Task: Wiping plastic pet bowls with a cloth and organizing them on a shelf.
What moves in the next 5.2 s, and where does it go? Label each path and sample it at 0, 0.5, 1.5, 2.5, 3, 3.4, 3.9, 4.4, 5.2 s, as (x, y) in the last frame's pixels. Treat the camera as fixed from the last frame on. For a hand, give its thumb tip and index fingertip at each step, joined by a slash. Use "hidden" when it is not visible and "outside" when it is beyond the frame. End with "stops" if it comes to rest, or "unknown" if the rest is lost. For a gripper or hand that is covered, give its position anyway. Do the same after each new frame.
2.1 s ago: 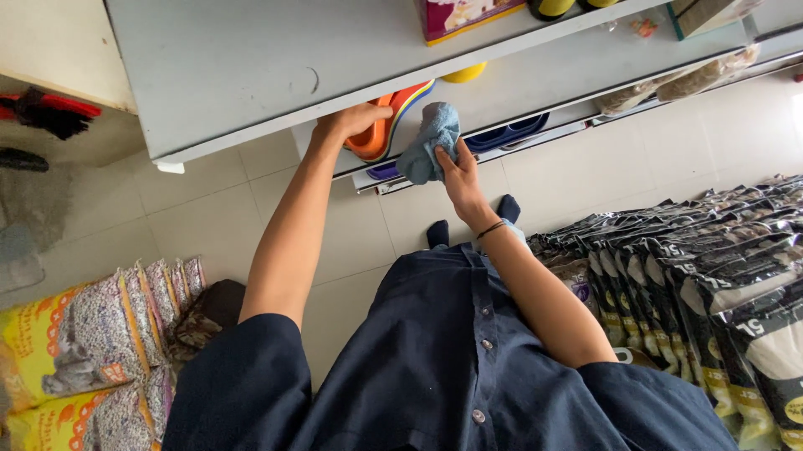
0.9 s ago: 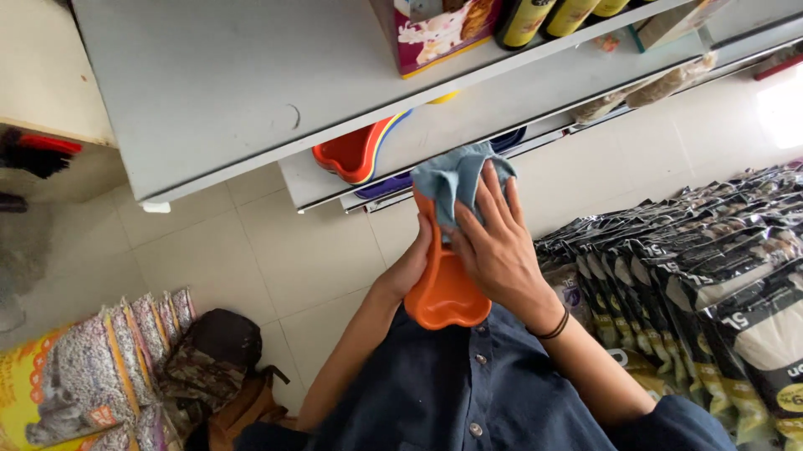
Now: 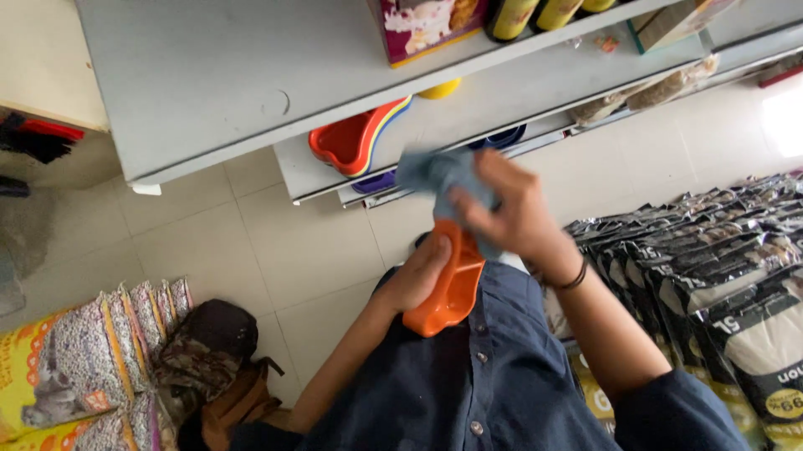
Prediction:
blue-gray cloth: (449, 182) (499, 194) (420, 202) (446, 214) (418, 232) (397, 242) (415, 259) (502, 220) (519, 125)
orange bone-shaped pet bowl: (454, 263) (442, 227) (425, 167) (407, 206) (413, 212) (365, 182) (398, 195) (503, 129) (536, 87)
left hand: (443, 238)/(459, 223) (401, 201)/(459, 201) (428, 196)/(457, 187) (398, 199)/(394, 170) (355, 204)/(435, 178) (323, 193)/(388, 160) (342, 185)/(397, 167) (504, 155)/(465, 120) (492, 119)/(487, 79)
right hand: (456, 192)/(468, 171) (517, 177)/(502, 166) (421, 234)/(428, 197) (455, 231)/(455, 210) (437, 251)/(442, 210) (422, 255)/(414, 214) (432, 294)/(439, 247) (472, 225)/(490, 191) (509, 133)/(511, 123)

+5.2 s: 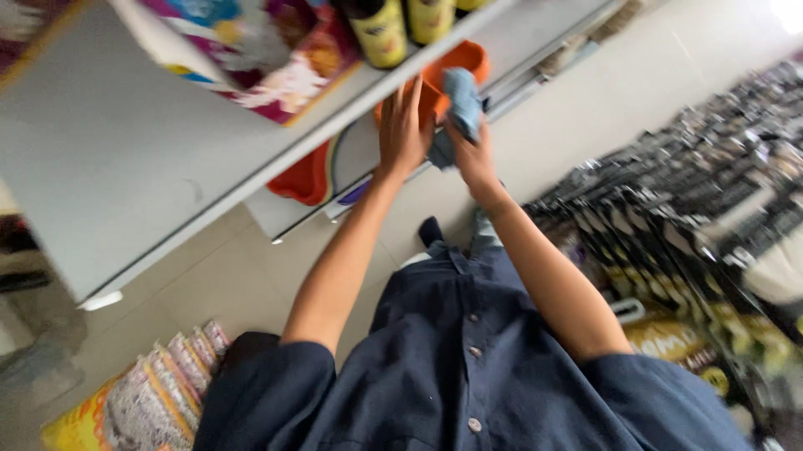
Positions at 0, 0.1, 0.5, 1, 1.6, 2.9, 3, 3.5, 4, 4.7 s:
blue-gray cloth: (459, 110) (472, 145) (466, 213) (445, 200) (407, 250) (398, 228) (406, 234) (419, 238) (418, 206) (464, 271)
orange bone-shaped pet bowl: (437, 88) (420, 90) stops
red bone-shaped pet bowl: (305, 175) (305, 175) (325, 177) (332, 184) (369, 263) (395, 262) (396, 262) (409, 265) (422, 268) (364, 213)
left hand: (431, 110)/(414, 72) (407, 117)/(384, 103) (339, 152)/(323, 133) (360, 164)/(310, 145) (303, 214)/(363, 176) (329, 210)/(402, 177) (340, 213)/(408, 185) (342, 217)/(422, 180) (365, 208)/(450, 198) (300, 177)/(363, 148)
right hand: (450, 121)/(452, 109) (469, 148)/(464, 140) (468, 203)/(459, 198) (448, 199)/(439, 192) (419, 289)/(407, 245) (423, 265)/(375, 203) (429, 271)/(398, 216) (426, 254)/(396, 215) (428, 228)/(401, 168) (466, 297)/(459, 280)

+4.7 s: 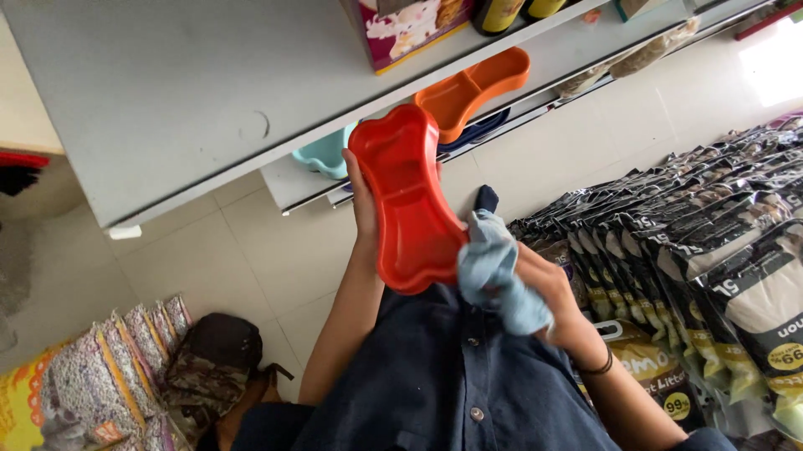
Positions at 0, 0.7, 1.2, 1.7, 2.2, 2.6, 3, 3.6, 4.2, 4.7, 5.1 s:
blue-gray cloth: (496, 269) (412, 256) (420, 224) (444, 241) (454, 226) (486, 238) (495, 194) (456, 126) (474, 143) (450, 200) (404, 211)
red bone-shaped pet bowl: (405, 198) (424, 172) (430, 222) (440, 213) (412, 189) (443, 200) (465, 154) (455, 101) (474, 89) (451, 89) (451, 89)
left hand: (341, 153)/(406, 135) (375, 156)/(421, 144) (388, 171)/(446, 152) (411, 181)/(448, 168) (363, 167)/(392, 143) (404, 172)/(417, 148) (472, 114)/(464, 89) (438, 77)/(437, 57) (450, 86)/(441, 73) (341, 129)/(327, 107) (338, 127)/(320, 105)
right hand: (495, 295)/(489, 277) (427, 262)/(399, 227) (466, 241)/(442, 166) (472, 256)/(456, 201) (430, 287)/(453, 226) (475, 216)/(466, 218) (478, 183)/(481, 180) (444, 119)/(455, 130) (462, 135)/(468, 146) (447, 169)/(442, 179) (386, 193)/(394, 205)

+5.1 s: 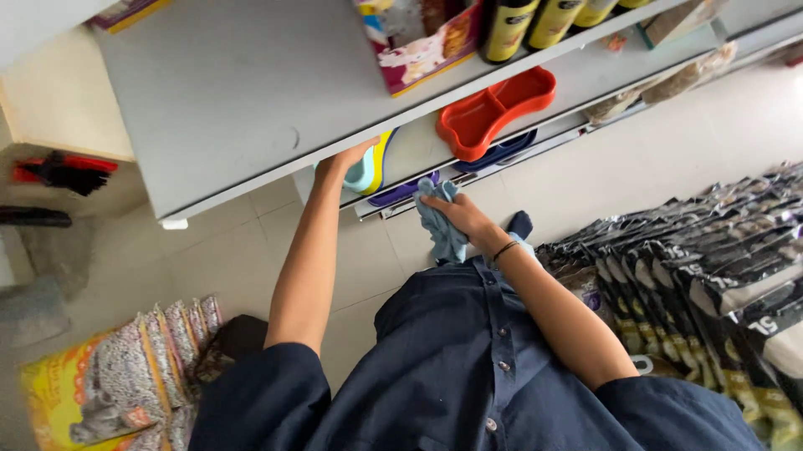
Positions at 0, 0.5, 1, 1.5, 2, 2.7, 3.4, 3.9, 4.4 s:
blue-gray cloth: (440, 220) (466, 211) (557, 221) (431, 203) (439, 195) (517, 209) (488, 181) (522, 266) (458, 243)
light turquoise bone-shaped pet bowl: (360, 168) (425, 219) (432, 234) (457, 260) (470, 265) (471, 251) (447, 226) (476, 231) (489, 261)
left hand: (382, 138)/(366, 117) (403, 207)/(410, 192) (389, 195)/(447, 181) (421, 219)/(465, 210) (442, 217)/(479, 201) (439, 215)/(471, 202) (401, 197)/(448, 172) (436, 185)/(499, 184) (478, 256)/(494, 233)
right hand: (424, 202)/(430, 215) (434, 236)/(441, 205) (567, 204)/(563, 187) (481, 243)/(451, 194) (460, 243)/(433, 198) (526, 173)/(512, 190) (488, 226)/(492, 194) (500, 286)/(534, 292) (456, 268)/(458, 224)

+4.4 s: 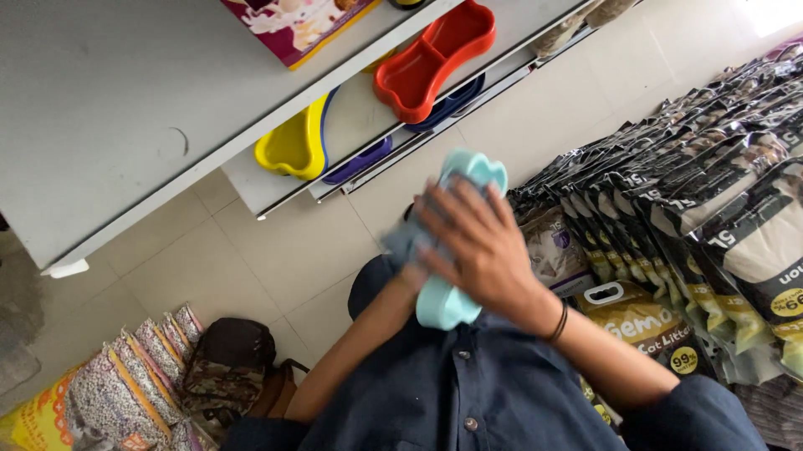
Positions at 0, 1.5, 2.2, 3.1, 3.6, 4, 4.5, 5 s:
blue-gray cloth: (419, 231) (483, 129) (478, 135) (461, 191) (447, 188) (419, 179) (455, 178) (452, 120)
light turquoise bone-shaped pet bowl: (459, 238) (444, 81) (466, 75) (443, 54) stops
yellow bone-shaped pet bowl: (296, 140) (296, 140) (296, 140) (312, 140) (312, 140) (330, 148) (392, 168) (478, 189)
left hand: (447, 236)/(461, 208) (454, 49)/(453, 51) (471, 99)/(453, 36) (337, 115)/(315, 94) (336, 111)/(314, 84) (374, 137)/(324, 120) (373, 161)/(408, 149) (414, 170)/(460, 153)
right hand: (421, 256)/(415, 211) (489, 120)/(475, 110) (472, 137)/(472, 146) (465, 181)/(458, 178) (454, 173)/(446, 167) (425, 174)/(418, 159) (442, 191)/(441, 166) (460, 176)/(461, 131)

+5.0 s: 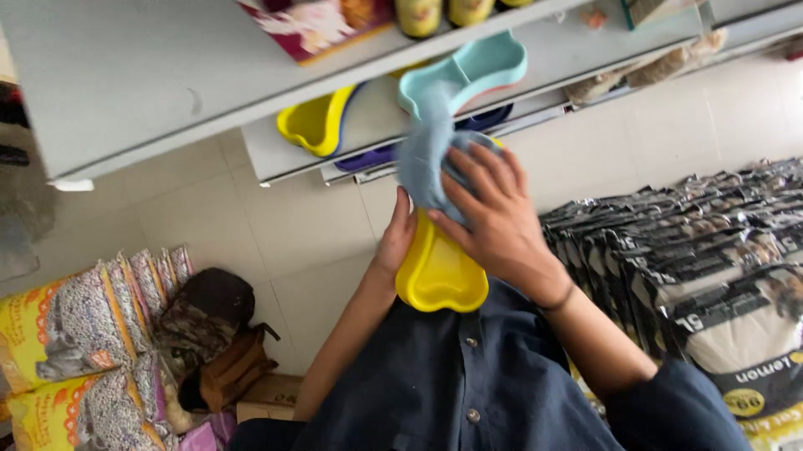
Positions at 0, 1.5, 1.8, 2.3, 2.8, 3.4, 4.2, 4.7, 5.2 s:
blue-gray cloth: (435, 160) (515, 183) (504, 173) (529, 221) (488, 141) (511, 170) (468, 160) (489, 153) (436, 189)
yellow bone-shaped pet bowl: (445, 232) (488, 242) (467, 218) (454, 168) (498, 226) (474, 132) (467, 82) stops
yellow bone-shaped pet bowl: (317, 121) (317, 121) (317, 121) (317, 121) (317, 121) (317, 121) (317, 121) (317, 121) (338, 104)
left hand: (402, 192)/(451, 185) (468, 212)/(471, 189) (429, 191)/(446, 166) (401, 146)/(456, 122) (482, 176)/(494, 153) (474, 132)/(463, 87) (477, 101)/(458, 48) (445, 113)/(412, 71) (348, 127)/(295, 92)
right hand: (432, 215)/(442, 172) (506, 149)/(508, 147) (508, 158)/(502, 151) (523, 261)/(529, 235) (493, 151)/(492, 117) (514, 153)/(504, 149) (468, 151)/(470, 139) (499, 133)/(506, 109) (434, 162)/(426, 141)

